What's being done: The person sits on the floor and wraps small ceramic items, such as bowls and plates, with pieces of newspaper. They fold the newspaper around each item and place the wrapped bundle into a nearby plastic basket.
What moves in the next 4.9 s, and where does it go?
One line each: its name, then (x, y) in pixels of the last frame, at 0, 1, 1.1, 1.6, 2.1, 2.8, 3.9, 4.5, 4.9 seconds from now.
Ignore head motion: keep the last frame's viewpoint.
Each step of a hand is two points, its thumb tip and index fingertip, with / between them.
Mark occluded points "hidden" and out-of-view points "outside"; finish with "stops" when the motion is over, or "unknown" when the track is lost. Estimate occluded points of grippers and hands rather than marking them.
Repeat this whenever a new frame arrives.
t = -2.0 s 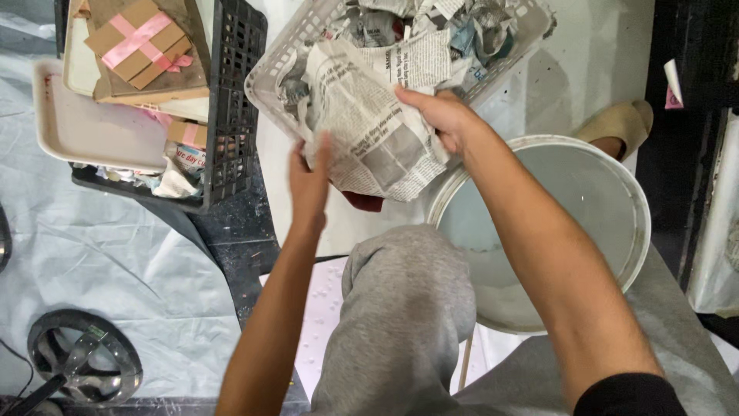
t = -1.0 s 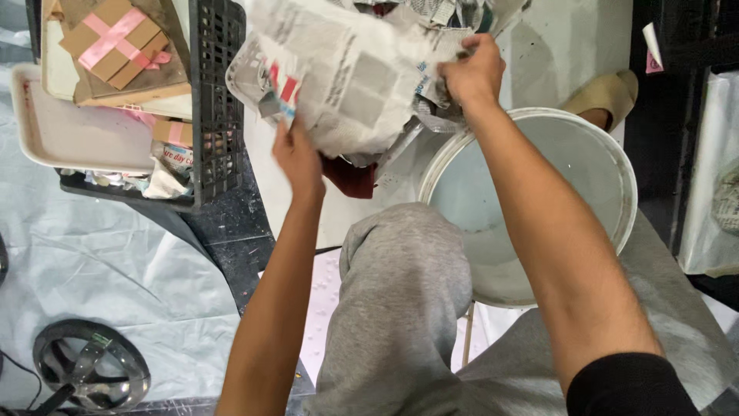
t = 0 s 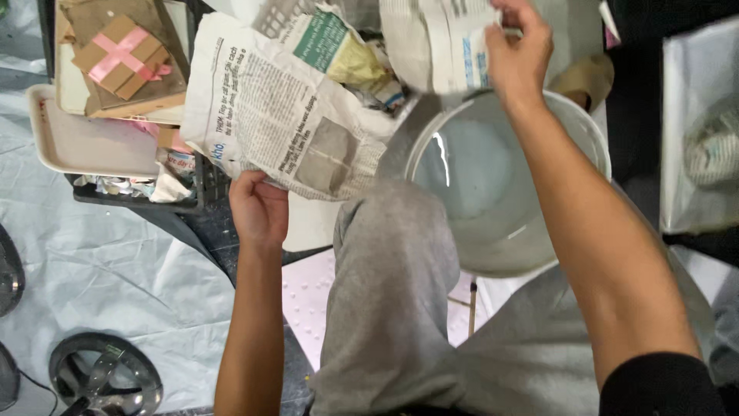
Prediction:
newspaper sheet with black headlines and a yellowish back: (283, 118) (594, 409) outside outside (527, 408) outside outside outside outside
newspaper sheet with a blue headline and photo: (441, 44) outside outside outside outside outside outside outside outside
left hand: (258, 172)/(260, 140) outside/(577, 391) outside outside/(566, 403) (537, 407)/(547, 379) outside outside outside outside
right hand: (488, 32)/(491, 6) outside outside outside outside outside outside/(727, 405) outside outside

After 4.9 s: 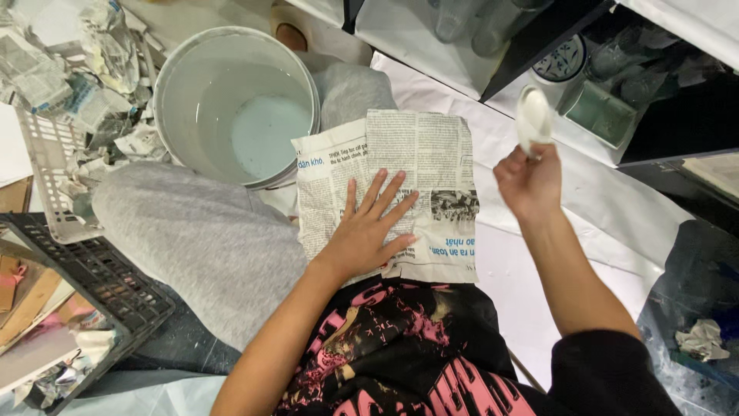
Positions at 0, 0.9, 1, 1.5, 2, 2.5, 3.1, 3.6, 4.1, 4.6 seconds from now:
newspaper sheet with black headlines and a yellowish back: (335, 185) (337, 204) (343, 193) (356, 193) (361, 199) (359, 221) (358, 221) (362, 222) (353, 242) (353, 237)
newspaper sheet with a blue headline and photo: (425, 194) (407, 191) (407, 191) (407, 191) (414, 198) (402, 235) (407, 227) (389, 229) (354, 243) (361, 234)
small white ceramic saucer: (533, 118) (365, 208) (365, 209) (370, 208) (371, 210) (370, 214) (368, 232) (360, 235) hidden hidden
left hand: (415, 238)/(416, 191) (294, 181)/(321, 184) (299, 181)/(327, 185) (362, 200)/(344, 174) (367, 200)/(365, 178) (361, 205)/(373, 180) (356, 186)/(372, 192) (380, 205)/(375, 174) (370, 202)/(363, 163) (360, 195)/(364, 171)
right hand: (533, 142)/(527, 148) (395, 216)/(400, 228) (395, 216)/(400, 229) (447, 167)/(453, 156) (445, 175)/(438, 164) (432, 198)/(420, 194) (464, 208)/(430, 205) (438, 184)/(426, 168) (369, 198)/(360, 191) (372, 190)/(368, 170)

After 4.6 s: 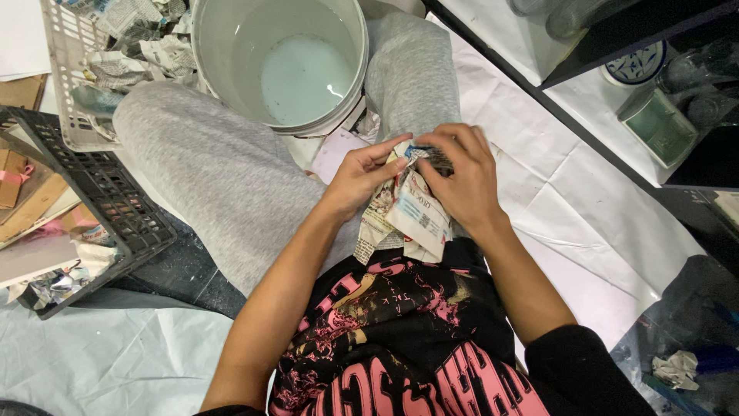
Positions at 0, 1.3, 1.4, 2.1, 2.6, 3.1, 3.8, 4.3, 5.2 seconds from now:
newspaper sheet with black headlines and a yellowish back: (387, 206) (377, 184) (374, 184) (381, 156) (387, 155) (375, 149) (367, 145) (359, 149) (343, 159)
newspaper sheet with a blue headline and photo: (421, 206) (392, 174) (389, 174) (398, 148) (405, 147) (395, 143) (388, 137) (378, 141) (364, 148)
left hand: (404, 163)/(411, 138) (386, 156)/(406, 158) (386, 156)/(404, 158) (396, 158)/(405, 140) (402, 156)/(399, 134) (376, 144)/(388, 127) (379, 139)/(384, 123) (377, 140)/(383, 126) (322, 126)/(375, 131)
right hand: (422, 161)/(423, 138) (416, 219)/(396, 171) (401, 215)/(391, 166) (402, 169)/(422, 171) (404, 164)/(431, 113) (436, 162)/(427, 152) (414, 155)/(426, 117) (388, 163)/(375, 154) (367, 186)/(377, 158)

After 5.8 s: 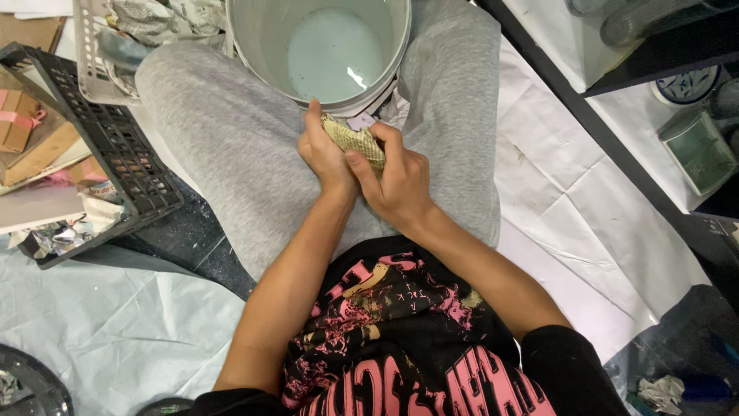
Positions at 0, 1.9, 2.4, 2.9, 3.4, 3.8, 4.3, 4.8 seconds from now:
newspaper sheet with black headlines and a yellowish back: (353, 141) outside outside stops
right hand: (353, 150)/(372, 128) outside outside outside outside outside outside outside

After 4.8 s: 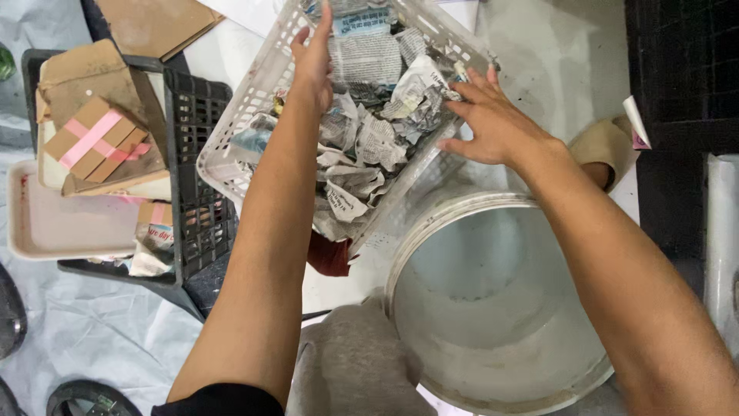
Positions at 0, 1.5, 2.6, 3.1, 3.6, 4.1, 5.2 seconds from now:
newspaper piece with a light blue panel: hidden (332, 159) (251, 257) (217, 295) outside outside outside
crumpled grey newspaper piece: hidden hidden (412, 145) (482, 197) outside outside outside
left hand: (332, 16)/(308, 30) (325, 222)/(321, 215) (271, 308)/(252, 275) (239, 336)/(187, 297) outside outside outside
right hand: (441, 148)/(448, 103) (352, 171)/(370, 159) (437, 166)/(429, 150) (501, 263)/(496, 250) outside outside outside

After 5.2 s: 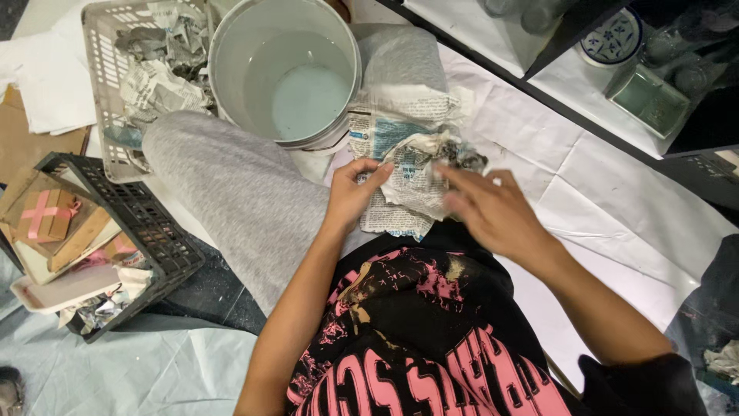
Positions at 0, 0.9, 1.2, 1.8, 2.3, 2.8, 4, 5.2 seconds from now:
newspaper piece with a light blue panel: (390, 150) (389, 148) (387, 147) (393, 143) (385, 136) (402, 141) (382, 134) (393, 179)
crumpled grey newspaper piece: (430, 171) (445, 152) (442, 147) (445, 151) (459, 169) (472, 159) (458, 152) (445, 159)
blue-and-white patterned saucer: (610, 36) (610, 36) (610, 36) (610, 36) (610, 36) (616, 14) (516, 82) (412, 177)
left hand: (391, 169)/(390, 169) (392, 172)/(388, 170) (399, 173)/(391, 162) (425, 160)/(442, 125) (438, 176)/(437, 155) (449, 171)/(446, 152) (436, 173)/(436, 165) (358, 126)/(384, 139)
right hand: (441, 204)/(437, 163) (405, 183)/(415, 130) (405, 176)/(427, 113) (414, 187)/(463, 105) (463, 148)/(460, 103) (611, 37)/(593, 32) (529, 124)/(518, 134) (435, 173)/(451, 180)

